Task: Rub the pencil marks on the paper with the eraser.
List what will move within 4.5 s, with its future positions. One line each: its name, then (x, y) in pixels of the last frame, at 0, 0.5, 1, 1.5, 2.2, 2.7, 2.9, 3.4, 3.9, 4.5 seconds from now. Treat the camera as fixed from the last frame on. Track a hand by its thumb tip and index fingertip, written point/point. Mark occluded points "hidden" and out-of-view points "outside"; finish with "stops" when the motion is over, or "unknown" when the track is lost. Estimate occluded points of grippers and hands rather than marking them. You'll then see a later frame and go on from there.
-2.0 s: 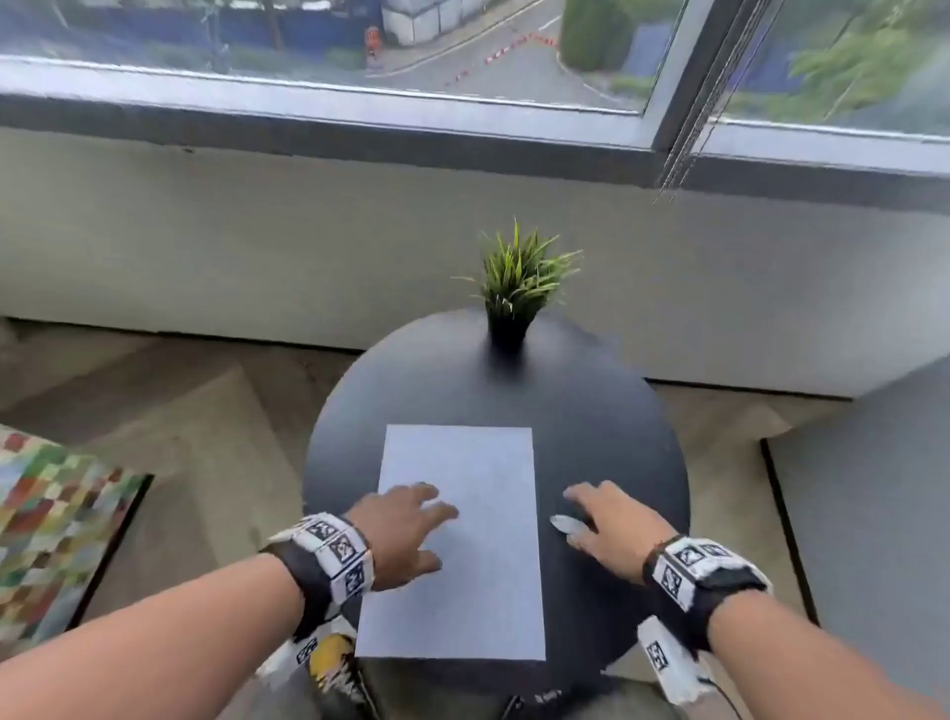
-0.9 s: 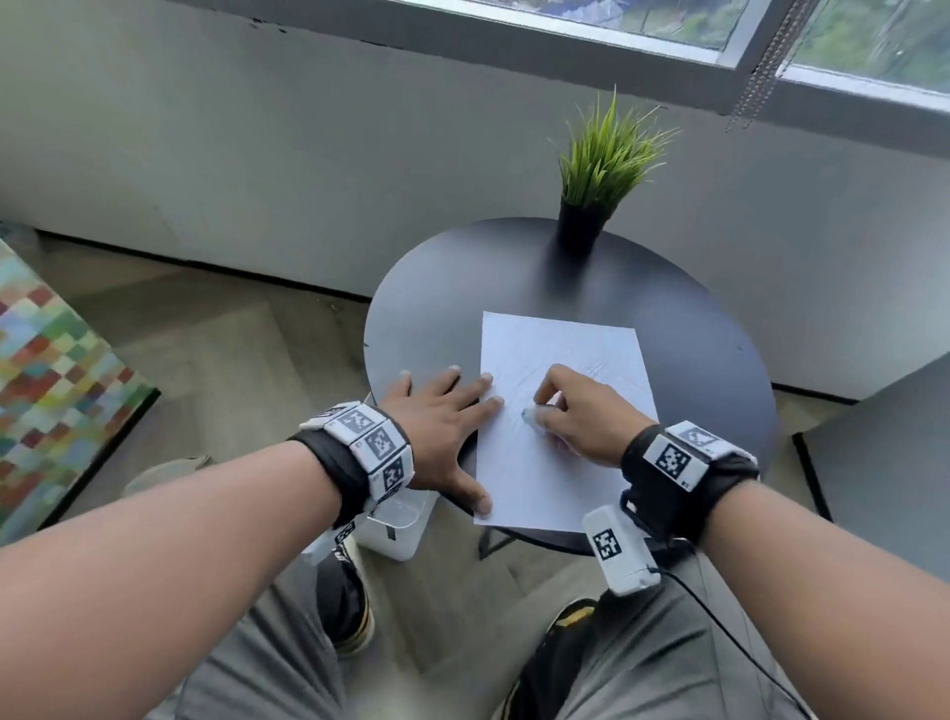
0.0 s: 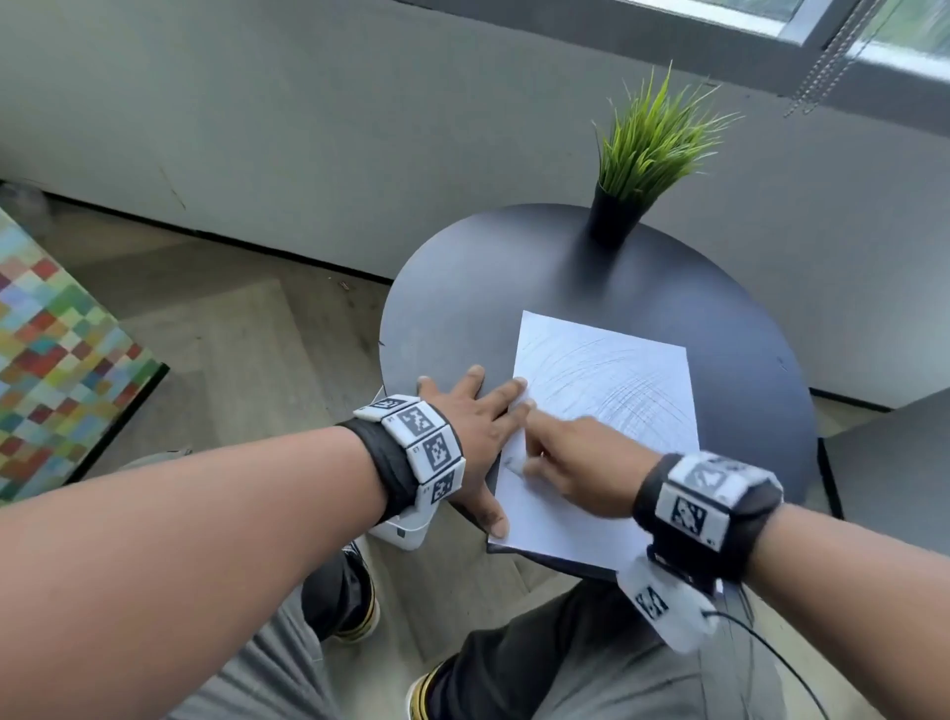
small white eraser: (517, 465) (550, 437) (548, 445) (528, 465) (530, 503) (533, 492) (582, 430) (554, 474) (572, 462) (599, 436)
left hand: (507, 533)/(528, 399) (504, 536)/(532, 397) (504, 537)/(534, 399) (504, 538)/(541, 402) (504, 539)/(553, 408) (520, 536)/(559, 410) stops
right hand: (524, 463)/(538, 453) (553, 433)/(563, 431) (553, 446)/(557, 440) (530, 459)/(536, 442) (539, 508)/(546, 493) (542, 492)/(545, 476) (586, 432)/(598, 426) (565, 474)/(565, 460) (585, 463)/(586, 451) (603, 435)/(622, 436)

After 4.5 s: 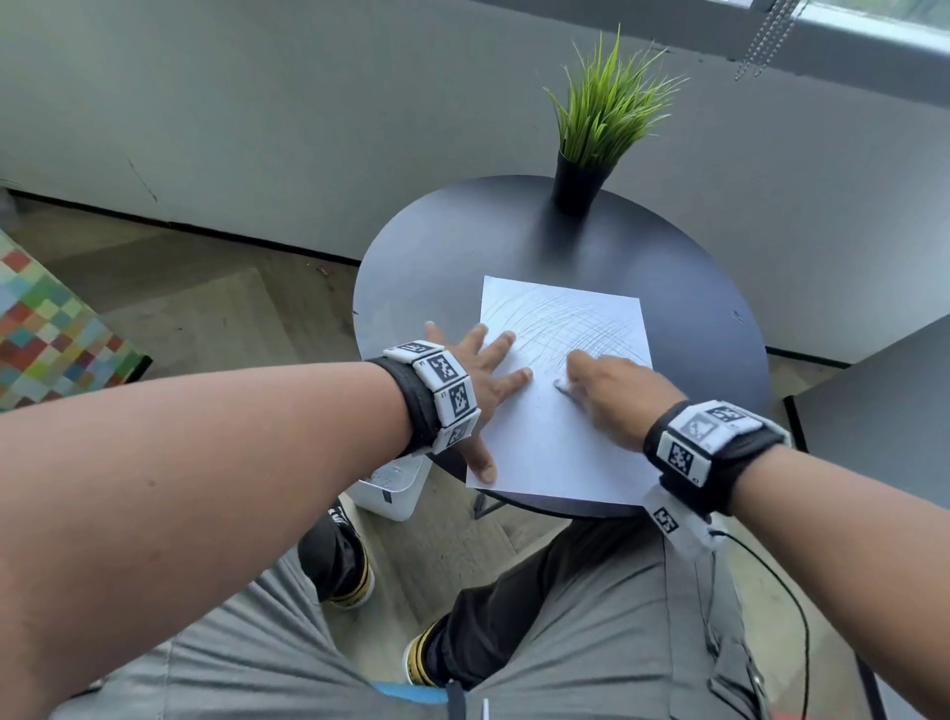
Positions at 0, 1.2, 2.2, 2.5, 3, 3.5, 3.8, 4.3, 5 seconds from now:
small white eraser: (563, 386) (512, 446) (510, 477) (521, 462) (571, 402) (531, 462) (532, 462) (595, 401) (565, 433)
left hand: (494, 483)/(528, 363) (489, 488)/(525, 359) (485, 492)/(543, 373) (485, 494)/(543, 374) (524, 481)/(559, 378) (520, 488)/(565, 376) (516, 490)/(566, 375) (517, 491)/(576, 376) (517, 492)/(582, 376)
right hand: (566, 385)/(584, 384) (521, 442)/(520, 439) (526, 478)/(517, 477) (532, 461)/(529, 460) (570, 396)/(580, 398) (536, 457)/(538, 453) (539, 461)/(541, 456) (592, 396)/(600, 394) (571, 429)/(576, 431)

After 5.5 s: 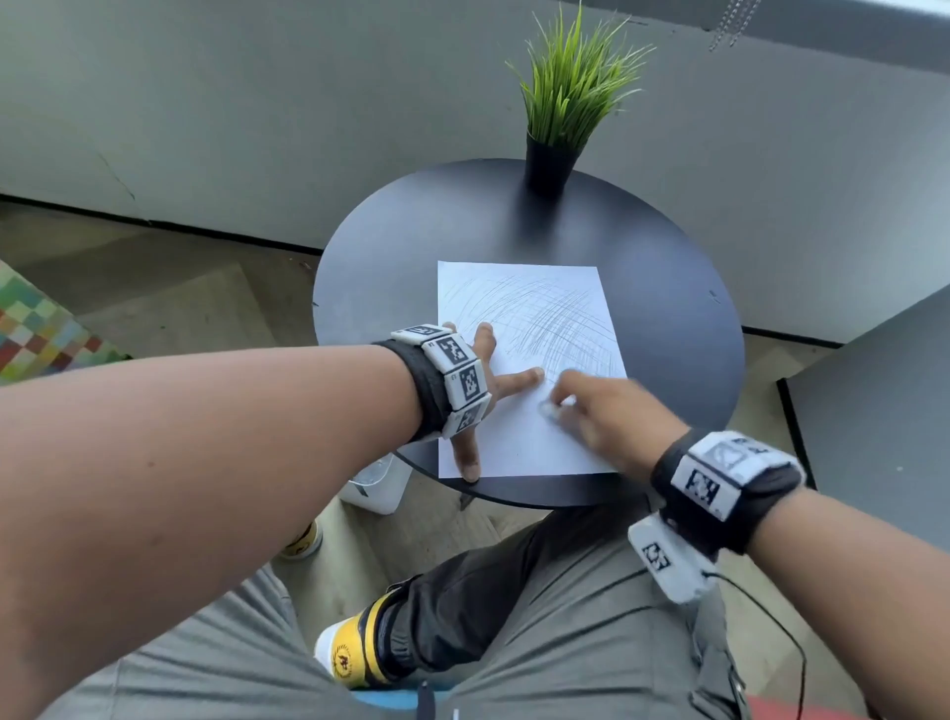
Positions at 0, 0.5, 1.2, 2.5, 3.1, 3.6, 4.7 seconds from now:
white paper sheet with pencil marks: (530, 365) (530, 365) (530, 365) (530, 365) (530, 365) (530, 365) (505, 374)
small white eraser: (549, 410) (513, 445) (498, 435) (511, 463) (534, 425) (568, 405) (530, 444)
left hand: (480, 484)/(549, 363) (501, 477)/(538, 367) (494, 480)/(546, 364) (498, 485)/(561, 368) (494, 486)/(560, 368) (536, 473)/(555, 364) (502, 480)/(549, 365)
right hand: (545, 408)/(553, 411) (511, 445)/(525, 438) (506, 439)/(520, 432) (522, 464)/(529, 456) (533, 425)/(551, 425) (567, 399)/(588, 403) (540, 453)/(531, 450)

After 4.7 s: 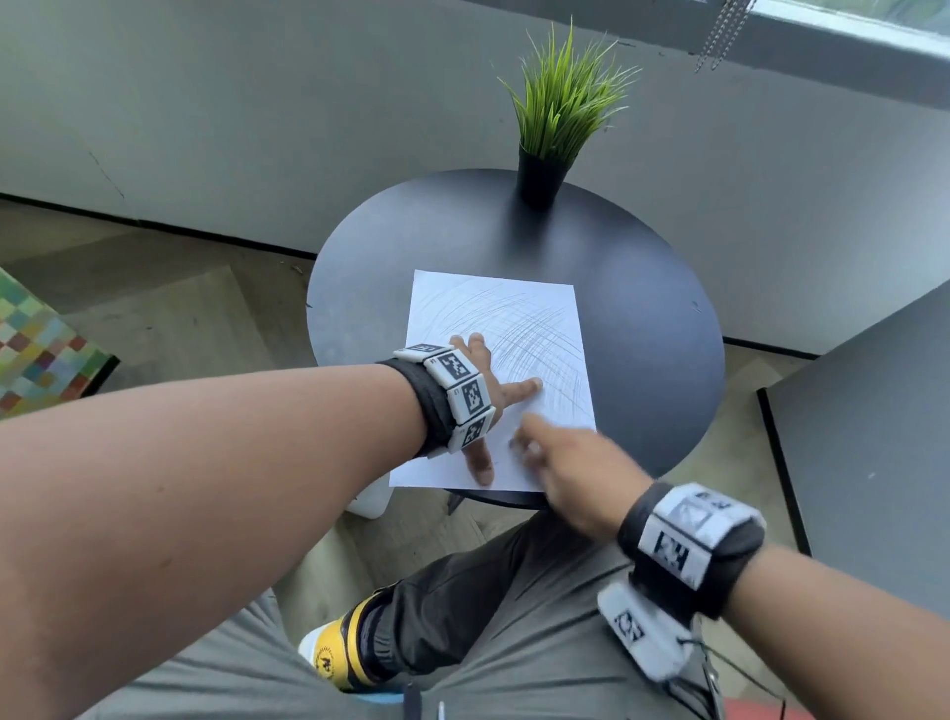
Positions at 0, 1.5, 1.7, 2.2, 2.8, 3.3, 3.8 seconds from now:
white paper sheet with pencil marks: (496, 377) (495, 377) (495, 377) (519, 415) (543, 453) (542, 439) (542, 439)
small white eraser: (520, 445) (563, 431) (556, 438) (571, 392) (517, 376) (485, 392) (482, 395)
left hand: (491, 480)/(539, 369) (502, 489)/(540, 369) (503, 489)/(541, 369) (472, 427)/(494, 354) (478, 467)/(476, 358) (479, 482)/(480, 356) (479, 482)/(485, 354)
right hand: (528, 454)/(520, 451) (564, 432)/(567, 433) (567, 448)/(562, 441) (565, 385)/(582, 393) (515, 370)/(529, 372) (486, 387)/(499, 381) (485, 393)/(494, 387)

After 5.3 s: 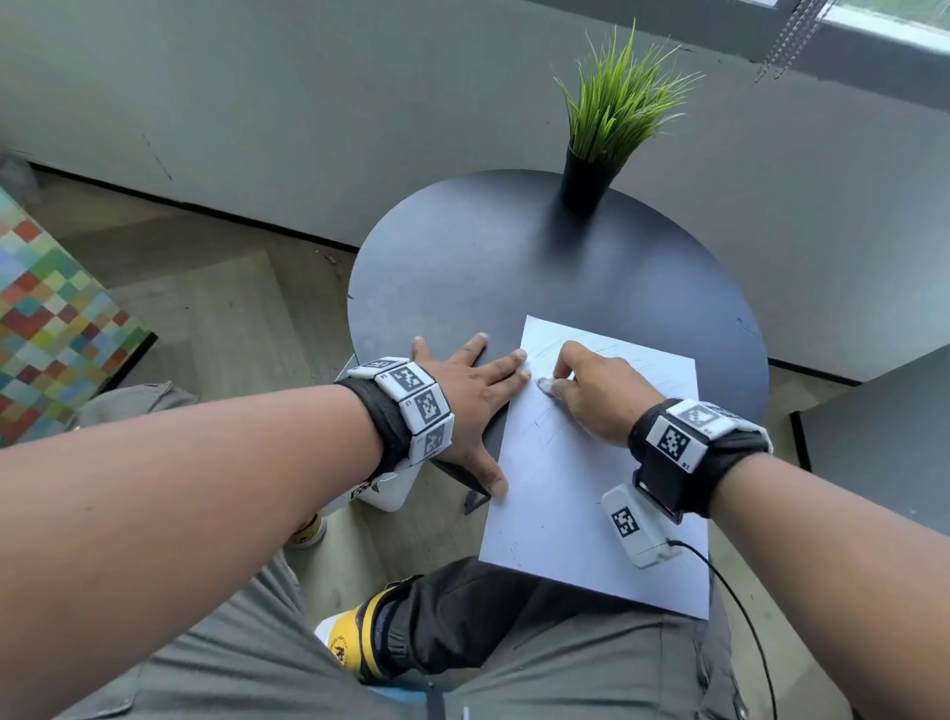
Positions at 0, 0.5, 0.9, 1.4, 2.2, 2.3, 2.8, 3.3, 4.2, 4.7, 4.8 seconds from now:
small white eraser: (546, 384) (547, 380) (540, 390) (532, 400) (538, 406) (509, 462) (567, 385) (511, 423) hidden hidden hidden
right hand: (544, 380)/(564, 384) (544, 377)/(558, 377) (540, 386)/(555, 385) (535, 400)/(542, 392) (539, 405)/(548, 400) (514, 464)/(509, 453) (566, 381)/(581, 381) (515, 419)/(521, 397) (527, 423)/(540, 409) (552, 392)/(569, 391) (553, 388)/(572, 387)

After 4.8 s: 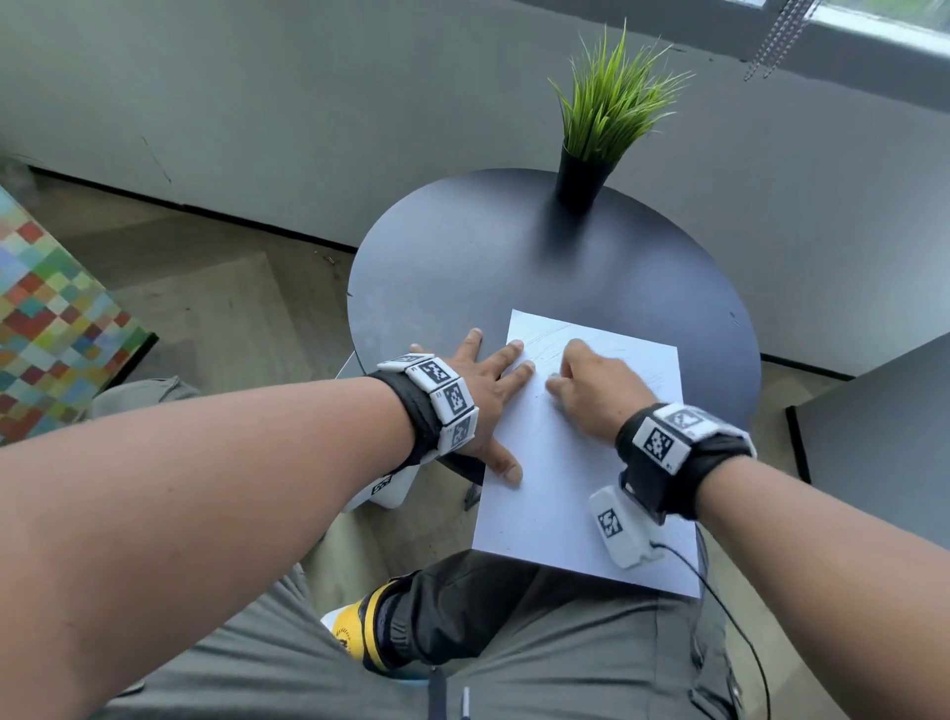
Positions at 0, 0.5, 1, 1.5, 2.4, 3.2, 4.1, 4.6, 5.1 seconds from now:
small white eraser: hidden (532, 414) (550, 399) (515, 435) (554, 405) (562, 388) (528, 449) (577, 402) (579, 396)
left hand: (529, 479)/(528, 361) (528, 479)/(530, 361) (528, 480)/(530, 361) (525, 487)/(531, 359) (524, 484)/(539, 364) (539, 487)/(541, 364) (534, 491)/(554, 371) stops
right hand: (550, 380)/(568, 379) (533, 412)/(548, 417) (547, 400)/(564, 405) (516, 437)/(530, 434) (553, 402)/(567, 410) (560, 385)/(574, 387) (531, 452)/(545, 454) (573, 398)/(590, 400) (581, 393)/(598, 400)

